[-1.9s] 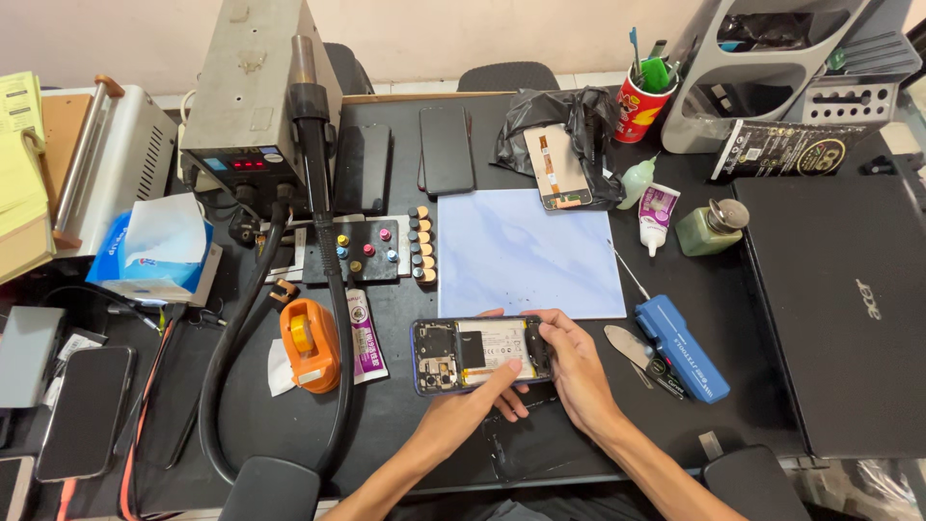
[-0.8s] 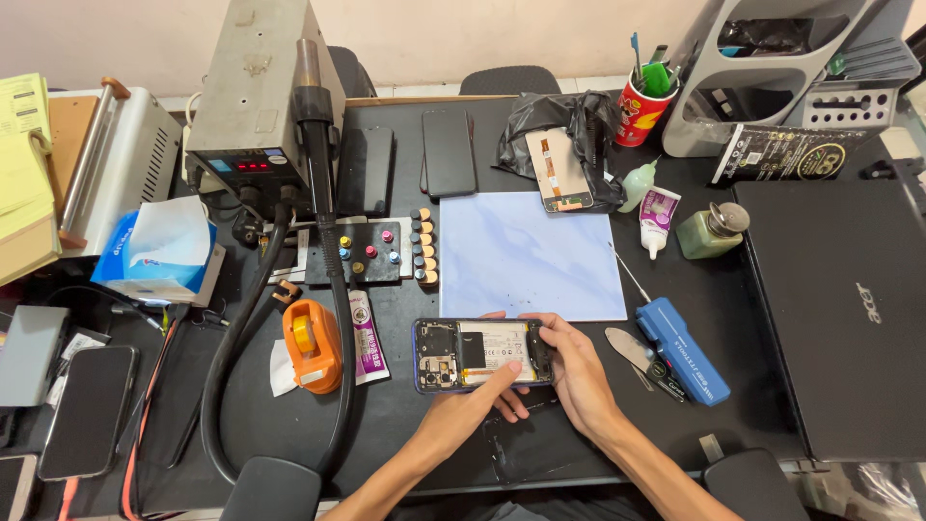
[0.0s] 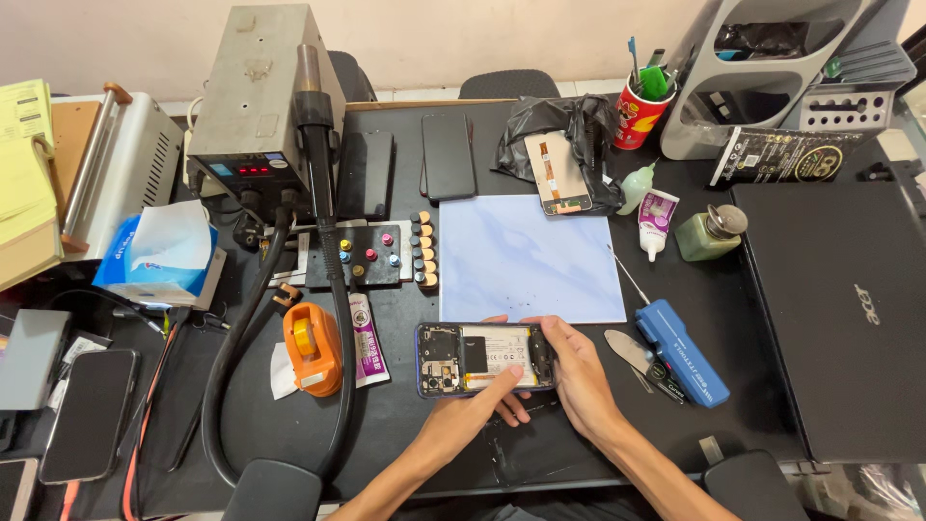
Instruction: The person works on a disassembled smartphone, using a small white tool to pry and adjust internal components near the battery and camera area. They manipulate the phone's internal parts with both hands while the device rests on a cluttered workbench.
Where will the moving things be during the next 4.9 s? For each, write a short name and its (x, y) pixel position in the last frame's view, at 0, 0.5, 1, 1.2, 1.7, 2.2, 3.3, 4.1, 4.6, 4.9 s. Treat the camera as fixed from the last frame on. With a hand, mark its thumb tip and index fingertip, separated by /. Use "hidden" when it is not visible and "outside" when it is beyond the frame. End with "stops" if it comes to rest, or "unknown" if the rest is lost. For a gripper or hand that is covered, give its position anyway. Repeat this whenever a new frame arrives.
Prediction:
opened blue smartphone with exposed battery: (486, 359) (482, 355) (488, 360) (486, 358) (481, 354) (479, 354) (480, 354) (466, 346) (474, 361) (476, 361)
left hand: (514, 370)/(502, 321) (511, 364)/(500, 317) (517, 371)/(508, 323) (515, 369)/(504, 319) (509, 364)/(497, 317) (508, 364)/(496, 317) (506, 366)/(502, 315) (493, 354)/(489, 303) (500, 377)/(501, 325) (502, 378)/(504, 330)
right hand: (552, 320)/(519, 329) (544, 329)/(517, 324) (551, 320)/(529, 339) (556, 318)/(523, 331) (544, 322)/(521, 328) (558, 320)/(523, 327) (552, 322)/(534, 333) (538, 332)/(533, 320) (533, 357)/(542, 346) (534, 358)/(546, 353)

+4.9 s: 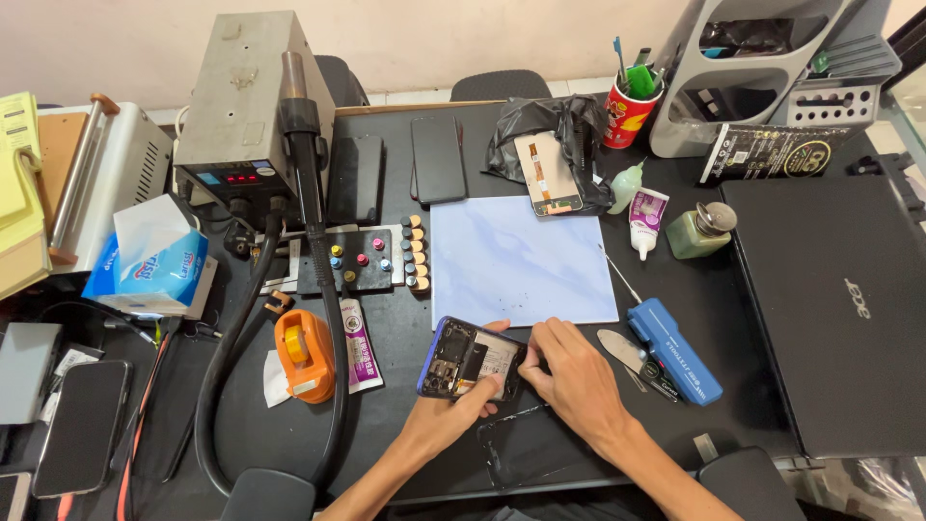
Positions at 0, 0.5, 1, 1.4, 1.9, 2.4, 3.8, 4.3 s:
opened blue smartphone with exposed battery: (472, 362) (461, 350) (462, 350) (456, 345) (457, 344) (456, 340) (478, 348) (469, 355)
left hand: (497, 378)/(500, 331) (487, 366)/(490, 318) (488, 365)/(491, 320) (481, 361)/(482, 318) (478, 360)/(495, 314) (480, 356)/(485, 310) (496, 371)/(506, 329) (479, 375)/(512, 338)
right hand: (529, 358)/(542, 352) (539, 348)/(550, 343) (550, 325)/(555, 335) (563, 319)/(561, 326) (545, 315)/(559, 305) (531, 343)/(526, 327) (526, 372)/(538, 360) (536, 364)/(548, 355)

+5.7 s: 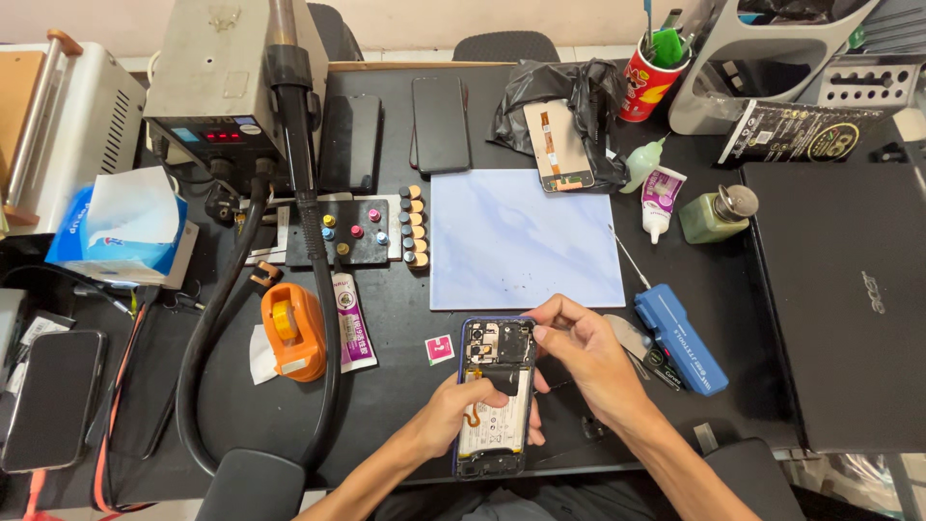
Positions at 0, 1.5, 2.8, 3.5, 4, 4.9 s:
opened blue smartphone with exposed battery: (493, 397) (489, 405) (488, 396) (496, 405) (493, 400) (472, 384)
left hand: (500, 399)/(539, 389) (498, 401)/(525, 384) (495, 392)/(529, 365) (507, 400)/(516, 397) (502, 396)/(513, 393) (472, 374)/(527, 356)
right hand: (536, 329)/(526, 330) (538, 351)/(549, 351) (538, 332)/(535, 326) (535, 350)/(548, 344) (532, 352)/(550, 339) (579, 311)/(582, 331)

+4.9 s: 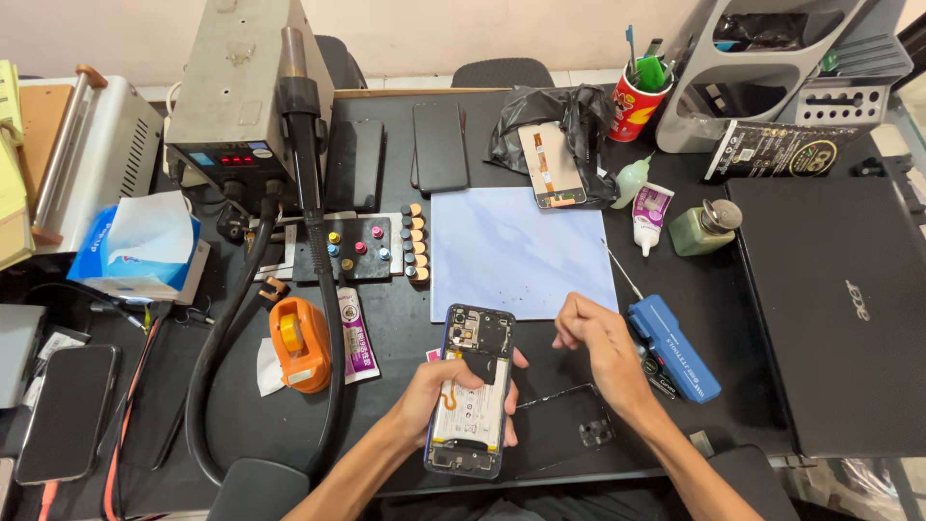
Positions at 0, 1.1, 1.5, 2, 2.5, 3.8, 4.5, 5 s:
opened blue smartphone with exposed battery: (470, 391) (479, 407) (480, 416) (481, 409) (486, 414) (461, 316) (458, 330) (462, 334)
left hand: (470, 380)/(523, 363) (486, 403)/(524, 391) (489, 409)/(525, 400) (488, 404)/(527, 395) (498, 399)/(536, 401) (463, 325)/(471, 303) (471, 340)/(448, 291) (478, 345)/(457, 293)
right hand: (572, 319)/(575, 339) (535, 355)/(537, 345) (533, 367)/(543, 355) (535, 366)/(546, 350) (519, 353)/(512, 365) (549, 320)/(528, 329) (538, 341)/(521, 329) (538, 337)/(521, 328)

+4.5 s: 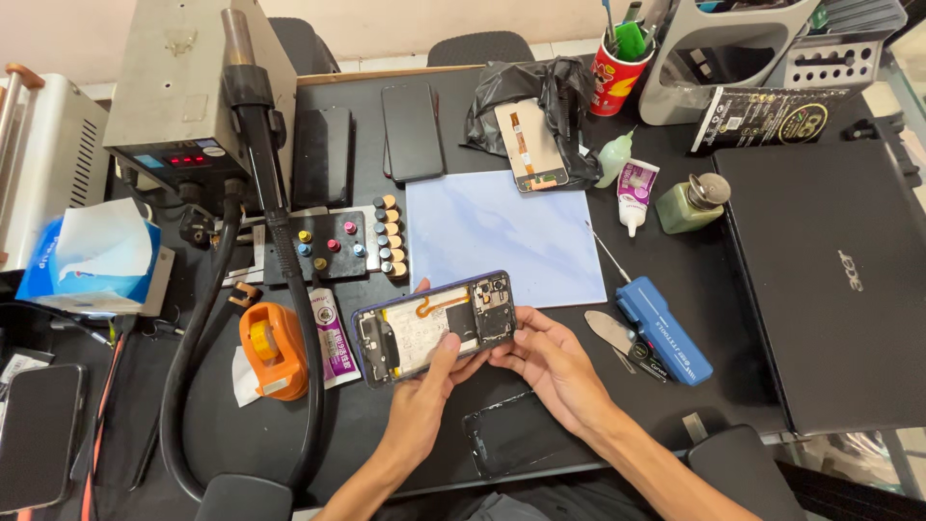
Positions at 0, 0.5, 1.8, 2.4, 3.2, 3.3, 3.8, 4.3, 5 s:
opened blue smartphone with exposed battery: (435, 327) (440, 331) (476, 363) (476, 350) (483, 358) (484, 356) (483, 353) (477, 351) (485, 353)
white-handled pry knife: hidden hidden hidden hidden hidden hidden hidden (695, 138) (594, 322)
left hand: (449, 338)/(424, 287) (455, 343)/(432, 289) (481, 403)/(504, 338) (497, 398)/(512, 348) (499, 381)/(509, 340) (502, 379)/(511, 337) (503, 380)/(511, 333) (497, 376)/(506, 331) (506, 389)/(513, 335)
right hand: (520, 334)/(502, 322) (520, 329)/(503, 321) (543, 305)/(542, 302) (671, 68)/(677, 64) outside outside/(664, 5) outside (789, 74)/(816, 54) (588, 336)/(598, 283)

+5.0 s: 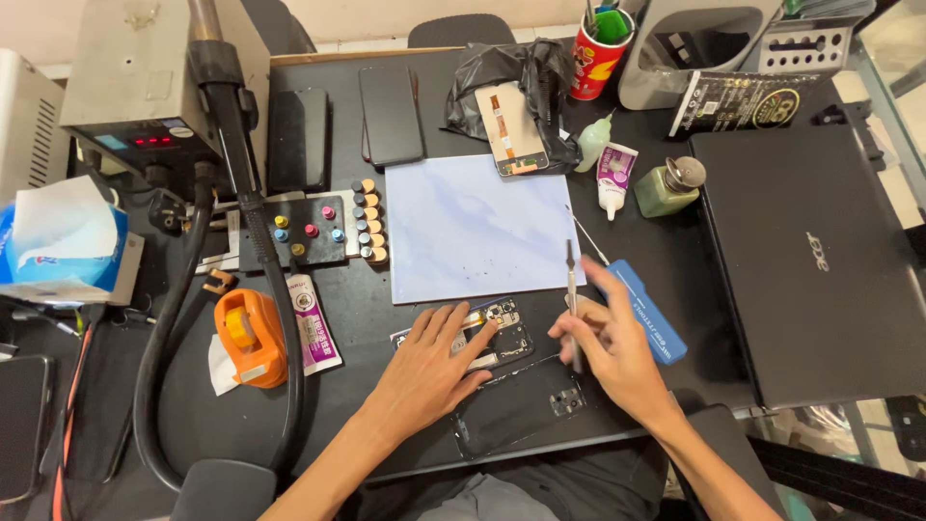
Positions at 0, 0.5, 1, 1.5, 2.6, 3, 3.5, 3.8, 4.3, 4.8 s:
white-handled pry knife: (573, 307) (577, 375) (558, 404) (562, 411) (542, 409) (538, 408) (549, 407) (542, 406) stops
left hand: (485, 377)/(491, 321) (481, 370)/(483, 315) (482, 371)/(483, 314) (482, 370)/(483, 314) (470, 357)/(470, 349) (463, 354)/(460, 348) (401, 287)/(401, 302) (427, 284)/(415, 306) (430, 278)/(419, 298) (479, 354)/(476, 337)
right hand: (567, 321)/(577, 268) (555, 368)/(557, 376) (541, 391)/(545, 374) (549, 400)/(543, 388) (523, 398)/(519, 375) (517, 398)/(514, 374) (524, 393)/(523, 367) (519, 392)/(517, 368) stops

